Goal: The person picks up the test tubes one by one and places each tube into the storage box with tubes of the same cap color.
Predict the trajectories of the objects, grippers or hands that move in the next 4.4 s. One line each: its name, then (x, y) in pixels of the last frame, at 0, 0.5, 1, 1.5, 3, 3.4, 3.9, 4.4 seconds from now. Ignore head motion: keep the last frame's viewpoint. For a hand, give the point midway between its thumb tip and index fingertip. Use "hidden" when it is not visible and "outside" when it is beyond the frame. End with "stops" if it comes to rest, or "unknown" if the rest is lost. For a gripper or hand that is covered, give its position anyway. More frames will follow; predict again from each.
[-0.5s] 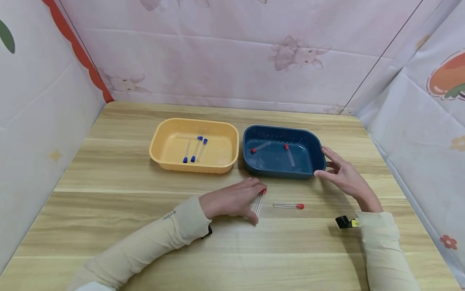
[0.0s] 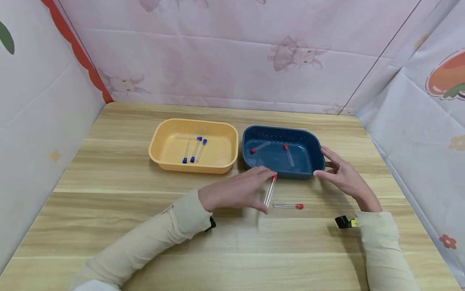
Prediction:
clear test tube with red cap: (270, 191) (276, 161) (281, 147) (283, 145) (281, 154) stops
left hand: (271, 192) (276, 162) (282, 148) (282, 146) (282, 151) (283, 149) (286, 145) (290, 150)

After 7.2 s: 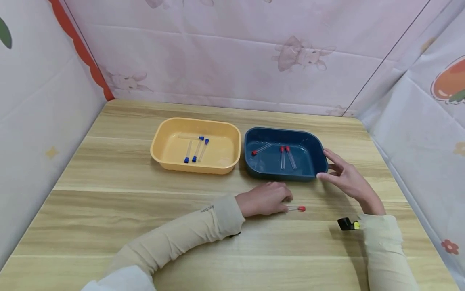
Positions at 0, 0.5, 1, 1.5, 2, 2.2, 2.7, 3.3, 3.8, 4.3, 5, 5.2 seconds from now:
clear test tube with red cap: (291, 209) (289, 206) (289, 208) (288, 207) (292, 209) (289, 209) (287, 210) (287, 212) (294, 208) (294, 195) (290, 175) (287, 167)
left hand: (287, 205) (284, 208) (283, 214) (284, 213) (292, 208) (291, 210) (287, 212) (287, 215) (293, 211) (294, 198) (290, 177) (288, 168)

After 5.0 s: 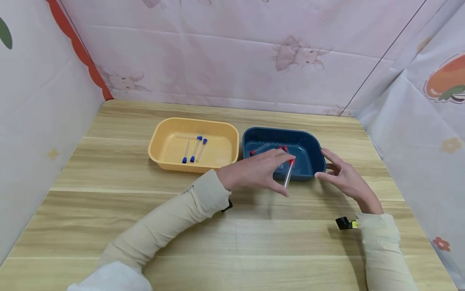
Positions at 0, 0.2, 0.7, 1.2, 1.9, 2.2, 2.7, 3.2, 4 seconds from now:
clear test tube with red cap: (289, 173) (286, 165) (283, 152) (280, 152) (279, 154) (279, 156) stops
left hand: (289, 176) (287, 167) (283, 154) (280, 153) stops

